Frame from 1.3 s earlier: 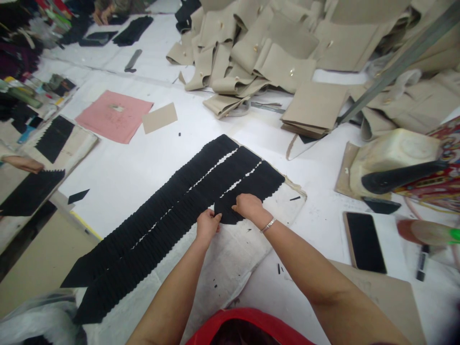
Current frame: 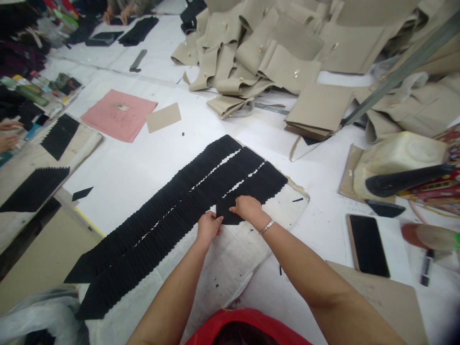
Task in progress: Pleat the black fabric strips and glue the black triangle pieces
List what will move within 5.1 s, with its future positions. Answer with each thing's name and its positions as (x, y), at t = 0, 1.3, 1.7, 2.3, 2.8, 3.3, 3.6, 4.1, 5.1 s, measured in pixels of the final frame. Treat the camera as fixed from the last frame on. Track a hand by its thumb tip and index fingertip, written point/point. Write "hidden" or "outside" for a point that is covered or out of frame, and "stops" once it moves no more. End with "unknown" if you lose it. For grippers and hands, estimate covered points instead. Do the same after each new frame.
left hand: (222, 217)/(218, 220) (221, 218)/(217, 218) (220, 220)/(215, 212) (223, 223)/(224, 214) (224, 223)/(224, 216) (222, 220)/(223, 213) stops
right hand: (231, 209)/(237, 207) (231, 209)/(238, 206) (230, 209)/(239, 206) (230, 219)/(234, 218) (230, 217)/(234, 221) (234, 225)/(236, 222) (235, 223)/(238, 224) (238, 220)/(242, 223) (236, 221)/(238, 224)

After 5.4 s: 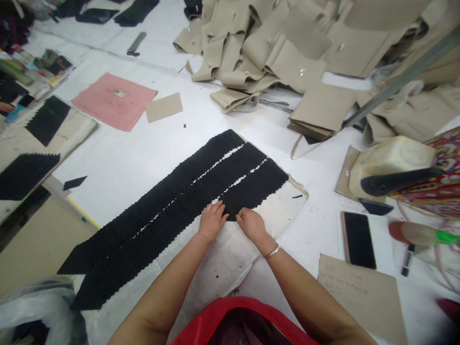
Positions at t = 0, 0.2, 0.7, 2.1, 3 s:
white plastic bag: (36, 314) (36, 314) (36, 314) (16, 341) outside
bunch of loose black fabric pieces: hidden hidden hidden outside (51, 308)
left hand: (227, 215)/(225, 206) (227, 215)/(225, 207) (223, 218)/(224, 209) outside outside
right hand: (239, 216)/(240, 219) (238, 216)/(241, 218) (241, 232)/(235, 222) outside (56, 296)/(67, 290)

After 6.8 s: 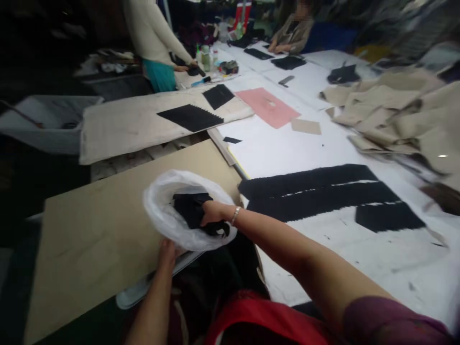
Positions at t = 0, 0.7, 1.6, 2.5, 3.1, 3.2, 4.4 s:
bunch of loose black fabric pieces: (201, 211) (255, 226) (358, 271) (369, 272) (375, 274) (370, 274) (358, 269)
right hand: (201, 227)/(203, 223) (262, 234)/(257, 230) (356, 276)/(345, 270) (372, 259)/(364, 246) (364, 261)/(367, 269) (359, 261)/(361, 267) (353, 258)/(356, 266)

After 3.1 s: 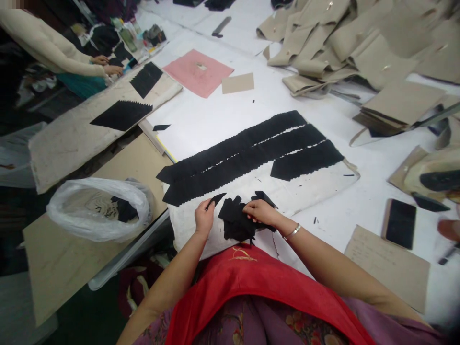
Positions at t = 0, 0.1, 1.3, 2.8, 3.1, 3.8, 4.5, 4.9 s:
small stack of black fabric triangles: (216, 199) (220, 204) (226, 205) (214, 203) (212, 198) (227, 205) (222, 207) (218, 208)
left hand: (215, 202)/(215, 200) (216, 204)/(217, 204) (223, 205)/(227, 206) (212, 210)/(218, 209) (215, 202)/(223, 199) (233, 212)/(243, 210) (223, 210)/(234, 201) (222, 215)/(233, 208)
right hand: (244, 211)/(247, 216) (242, 211)/(244, 216) (242, 209)/(244, 215) (214, 208)/(221, 213) (213, 220)/(217, 219) (228, 198)/(220, 192) (221, 200)/(215, 195) (217, 201)/(213, 198)

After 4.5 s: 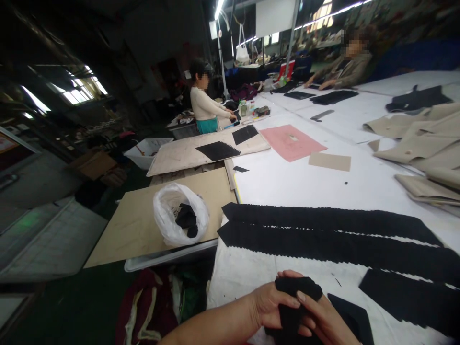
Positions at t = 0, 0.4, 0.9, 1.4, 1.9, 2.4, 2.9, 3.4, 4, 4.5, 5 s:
small stack of black fabric triangles: (295, 297) (290, 296) (291, 291) (297, 291) (279, 288) (287, 290) (300, 296) (299, 298) (298, 301) (302, 290) (295, 294)
left hand: (298, 304)/(311, 300) (291, 308)/(307, 308) (288, 290)/(307, 297) (297, 297)/(311, 295) (281, 302)/(285, 283) (290, 287)/(295, 288) (285, 267)/(309, 288) (284, 267)/(313, 288) (290, 274)/(312, 291) (303, 287)/(313, 290) (299, 304)/(303, 286)
right hand: (300, 290)/(288, 274) (298, 290)/(288, 278) (301, 284)/(297, 286) (299, 284)/(293, 287) (359, 334)/(360, 336) (356, 326)/(362, 333) (330, 313)/(323, 312) (322, 327)/(313, 322) (338, 305)/(330, 298) (300, 313)/(294, 303) (354, 340)/(356, 340)

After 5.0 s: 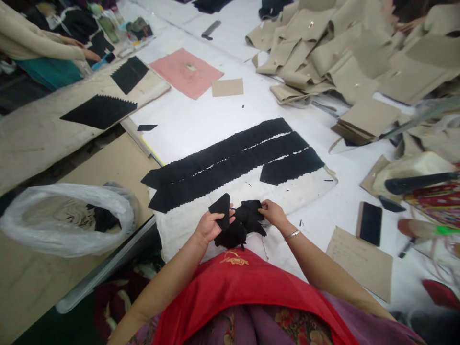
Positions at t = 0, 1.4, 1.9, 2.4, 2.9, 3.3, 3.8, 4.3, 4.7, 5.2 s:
small stack of black fabric triangles: (221, 210) (216, 209) (221, 214) (218, 210) (213, 210) (223, 214) (204, 210) (207, 211) (214, 213) (207, 211)
left hand: (223, 215)/(225, 201) (221, 209)/(221, 200) (223, 210)/(226, 206) (209, 201)/(222, 201) (206, 201)/(219, 202) (213, 200)/(232, 205) (204, 205)/(208, 203) (198, 202)/(211, 204) (198, 202)/(220, 204) (207, 208)/(211, 206)
right hand: (260, 209)/(261, 208) (264, 205)/(262, 208) (254, 211)/(256, 211) (247, 217)/(249, 214) (248, 214)/(249, 208) (230, 213)/(231, 210) (236, 211)/(238, 212) (223, 219)/(223, 219) (222, 204)/(223, 206) (235, 218)/(240, 219)

